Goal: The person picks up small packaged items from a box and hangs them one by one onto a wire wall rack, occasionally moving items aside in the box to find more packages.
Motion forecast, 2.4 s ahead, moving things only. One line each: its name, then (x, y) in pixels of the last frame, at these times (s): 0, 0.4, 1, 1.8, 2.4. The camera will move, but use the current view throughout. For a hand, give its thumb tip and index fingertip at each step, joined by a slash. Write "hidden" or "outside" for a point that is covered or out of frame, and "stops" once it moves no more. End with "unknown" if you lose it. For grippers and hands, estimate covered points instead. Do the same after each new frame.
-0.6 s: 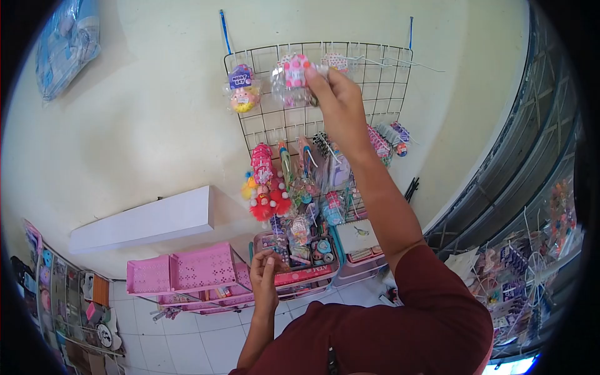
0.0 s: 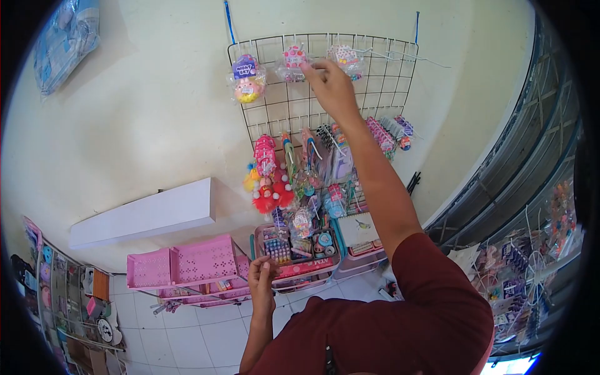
left hand: (266, 265)/(267, 259) (288, 279)/(294, 278) (398, 350)/(400, 346) outside outside
right hand: (306, 66)/(313, 74) (331, 307)/(327, 302) (407, 363)/(408, 353) outside outside

